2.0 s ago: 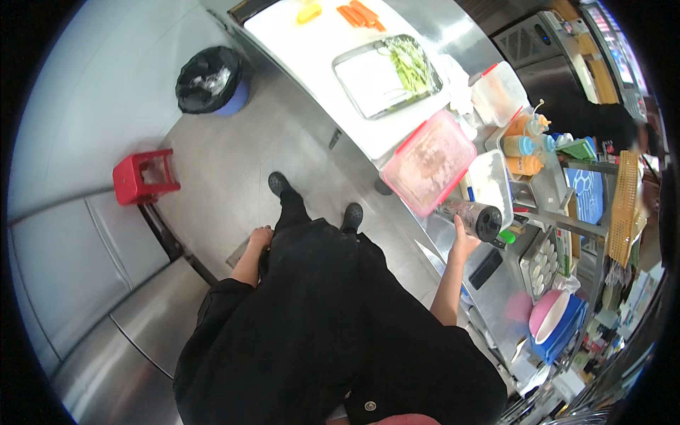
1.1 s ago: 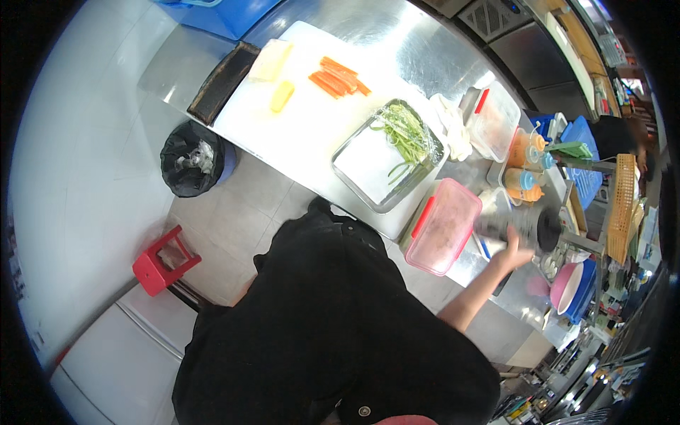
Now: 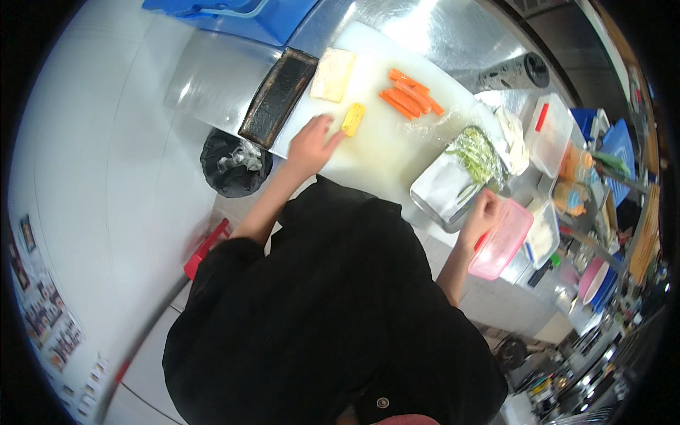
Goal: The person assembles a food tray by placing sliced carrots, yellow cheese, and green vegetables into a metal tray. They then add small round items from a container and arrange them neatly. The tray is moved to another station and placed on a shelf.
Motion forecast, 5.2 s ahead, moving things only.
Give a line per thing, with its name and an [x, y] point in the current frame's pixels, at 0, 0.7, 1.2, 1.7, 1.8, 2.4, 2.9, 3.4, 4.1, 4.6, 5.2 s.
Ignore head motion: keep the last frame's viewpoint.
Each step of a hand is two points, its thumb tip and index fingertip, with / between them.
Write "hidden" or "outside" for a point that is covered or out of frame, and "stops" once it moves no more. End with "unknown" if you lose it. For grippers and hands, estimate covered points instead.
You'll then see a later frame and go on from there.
loose pile of cucumber strips: [477, 155] [477, 155] [460, 156] [451, 150] [452, 153] [461, 173] [455, 175] [461, 182] stops
single cucumber strip: hidden hidden hidden hidden hidden hidden hidden [464, 175] [500, 239] [461, 289] hidden
small bright yellow block: [353, 119] [377, 82] stops
left hand: [340, 135]/[332, 121] [408, 122]/[417, 89] [420, 152]/[437, 125] [439, 119]/[432, 114] [440, 115]/[434, 109] [433, 166]/[444, 158] [426, 173]/[434, 170] [412, 177]/[422, 168] [390, 177]/[399, 168] [391, 176]/[398, 168] [413, 197]/[425, 185]
right hand: [483, 189]/[484, 189] [453, 193]/[460, 189] [455, 172]/[478, 153] [448, 165]/[461, 144] [447, 166]/[460, 149] [444, 183]/[457, 173] [458, 177]/[460, 174] [465, 176]/[466, 175] [502, 264]/[507, 262] [485, 293]/[492, 290] [450, 218]/[455, 218]

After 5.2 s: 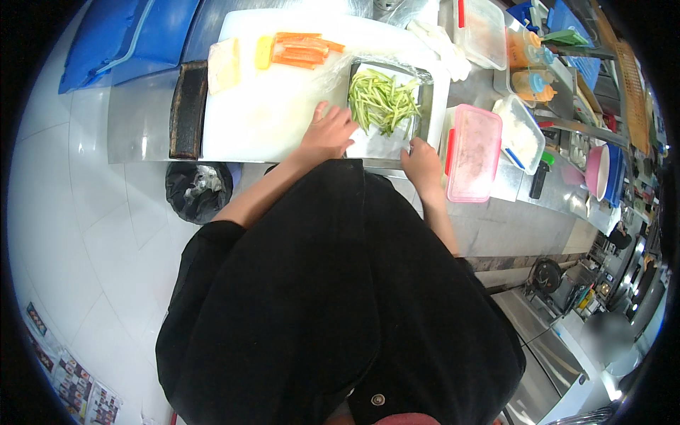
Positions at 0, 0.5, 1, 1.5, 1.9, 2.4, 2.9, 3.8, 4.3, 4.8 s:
rectangular metal tray: [388, 113] [385, 119] [416, 149] [421, 107] [225, 161] [197, 219] [169, 212] [188, 203] [177, 221] [230, 132]
loose pile of cucumber strips: [381, 101] [382, 106] [405, 134] [408, 102] [217, 148] [201, 209] [191, 200] [211, 180] stops
clear plastic wrap: [353, 61] [353, 61] [378, 59] hidden hidden hidden hidden hidden hidden hidden
white paper towel liner: [379, 136] [375, 138] [409, 177] [430, 139] [240, 188] [205, 224] hidden hidden [171, 228] [208, 148]
left hand: [352, 143]/[358, 125] [347, 139]/[337, 111] [355, 55]/[349, 59] [351, 121]/[335, 108] [254, 212]/[234, 206] [212, 237]/[205, 235] [183, 222]/[172, 220] [199, 217]/[189, 207] [198, 256]/[187, 253] [200, 176]/[181, 166]
right hand: [406, 151]/[412, 149] [403, 162]/[400, 164] [446, 187]/[447, 182] [468, 136]/[466, 125] [286, 146]/[291, 142] [247, 122]/[254, 120] [253, 124]/[259, 125] [256, 120]/[263, 121] [238, 127]/[248, 129] [284, 130]/[287, 120]

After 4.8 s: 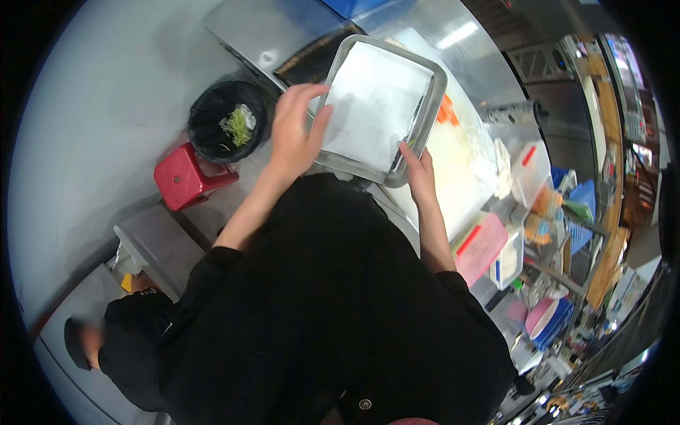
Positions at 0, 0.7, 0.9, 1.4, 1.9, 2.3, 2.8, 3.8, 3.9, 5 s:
rectangular metal tray: [377, 109] [431, 158] [417, 129] [220, 34] [234, 28] [416, 157] [446, 186] [451, 177] stops
white paper towel liner: [374, 105] [422, 195] [410, 179] [224, 135] [201, 113] [260, 110] [409, 161] [441, 176] [445, 177] [448, 175]
left hand: [331, 114]/[325, 91] [418, 212]/[427, 210] [421, 193]/[422, 188] [200, 141]/[208, 123] [173, 120]/[182, 100] [265, 110]/[263, 88] [411, 178]/[430, 155] [423, 188]/[440, 172] [422, 195]/[439, 181] [413, 192]/[426, 182]
right hand: [403, 144]/[400, 138] [441, 196]/[442, 179] [441, 166]/[436, 154] [294, 50]/[289, 30] [292, 40]/[296, 25] [426, 197]/[426, 192] [426, 219]/[423, 222] [466, 179]/[469, 174] [463, 179]/[465, 175] [321, 107]/[314, 83]

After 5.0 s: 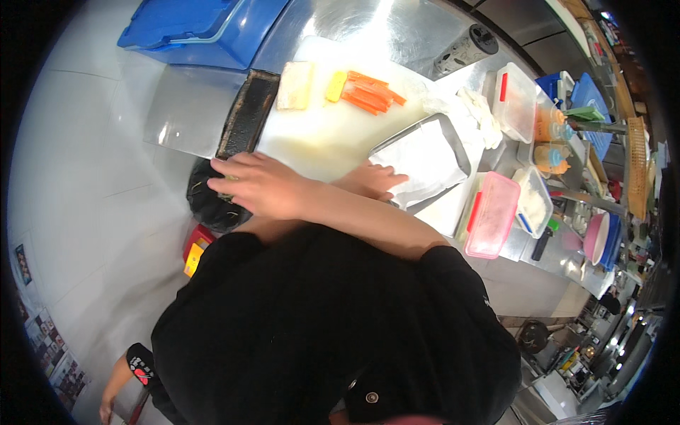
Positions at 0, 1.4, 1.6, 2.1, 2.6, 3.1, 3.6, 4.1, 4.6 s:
white paper towel liner: [419, 161] [429, 172] stops
bunch of orange sticks: [371, 93] [371, 114] [378, 109] [396, 110] [399, 123] [376, 172] [412, 156] [426, 132] [427, 133]
left hand: [388, 198]/[399, 180] [339, 121]/[355, 124] [342, 111]/[366, 111] [369, 117]/[365, 108] [340, 109]/[356, 89] [384, 159]/[390, 148] [401, 147]/[396, 131] [392, 200]/[388, 194] [396, 198]/[391, 191]
right hand: [243, 191]/[224, 179] [363, 111]/[370, 98] [363, 114]/[379, 93] [380, 117]/[403, 86] [362, 129]/[381, 89] [360, 193]/[354, 175] [404, 156]/[401, 153] [422, 125]/[422, 126] [423, 142]/[428, 142]

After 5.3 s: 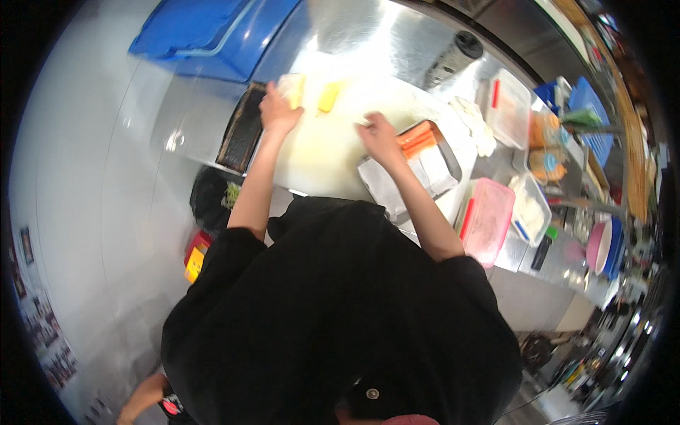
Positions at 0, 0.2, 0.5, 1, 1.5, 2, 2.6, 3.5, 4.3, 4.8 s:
small bright yellow block: [328, 97] [330, 90] [362, 129] [472, 204] [469, 196] [447, 170] [434, 146] [434, 151] stops
wrapped pale yellow slab: [291, 91] [275, 118] [288, 167] [442, 164] [442, 170] stops
pink lid with red clips: [486, 221] [486, 221] [486, 221] [486, 221] [486, 221] [486, 221] [486, 221] [480, 222] [393, 159] [331, 160]
left hand: [300, 108]/[269, 84] [278, 123]/[266, 116] [283, 176]/[285, 161] [429, 183]/[437, 155] [431, 187]/[435, 152] [375, 180]/[375, 164] [403, 167]/[414, 154] [402, 196]/[407, 189] [362, 145]/[373, 136] [312, 149]/[330, 139]
right hand: [357, 127]/[367, 118] [314, 97]/[338, 89] [359, 128]/[362, 124] [468, 203]/[469, 200] [466, 194]/[466, 190] [442, 168]/[452, 167] [422, 149]/[439, 148] [503, 236]/[501, 235] [486, 207]/[493, 201] [466, 197]/[495, 199]

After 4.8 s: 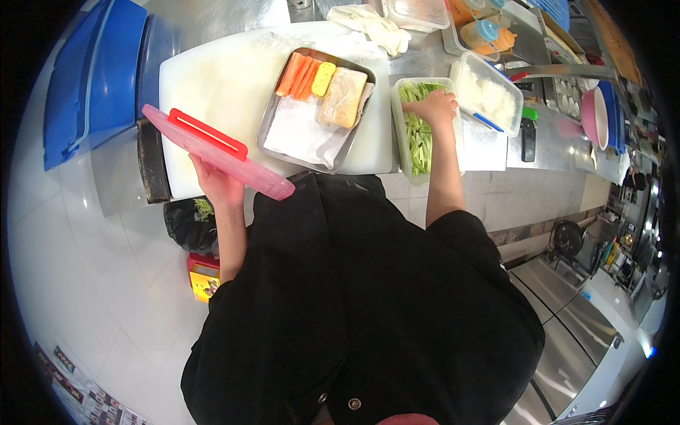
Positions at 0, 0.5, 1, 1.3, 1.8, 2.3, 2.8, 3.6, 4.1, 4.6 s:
pink lid with red clips: [218, 151] [206, 147] [206, 140] [199, 142] [194, 138] [193, 149] [180, 150] [213, 99] stops
handful of fresh cucumber strips: hidden hidden hidden [442, 123] [468, 119] [311, 133] [302, 125] [293, 130] [296, 126] [299, 126]
left hand: [190, 156]/[204, 134] [170, 155]/[185, 131] [163, 151]/[179, 126] [163, 151]/[179, 129] [157, 148]/[171, 126] [155, 150]/[173, 133] [143, 151]/[161, 134] [203, 99]/[176, 95] [283, 156]/[275, 148] [283, 135]/[283, 116]
right hand: [402, 108]/[441, 96] [403, 105]/[439, 92] [411, 108]/[439, 95] [436, 107]/[452, 101] [463, 107]/[472, 100] [306, 118]/[330, 115] [294, 102]/[332, 114] [301, 111]/[310, 98] [337, 119]/[338, 110] [344, 120]/[340, 101]

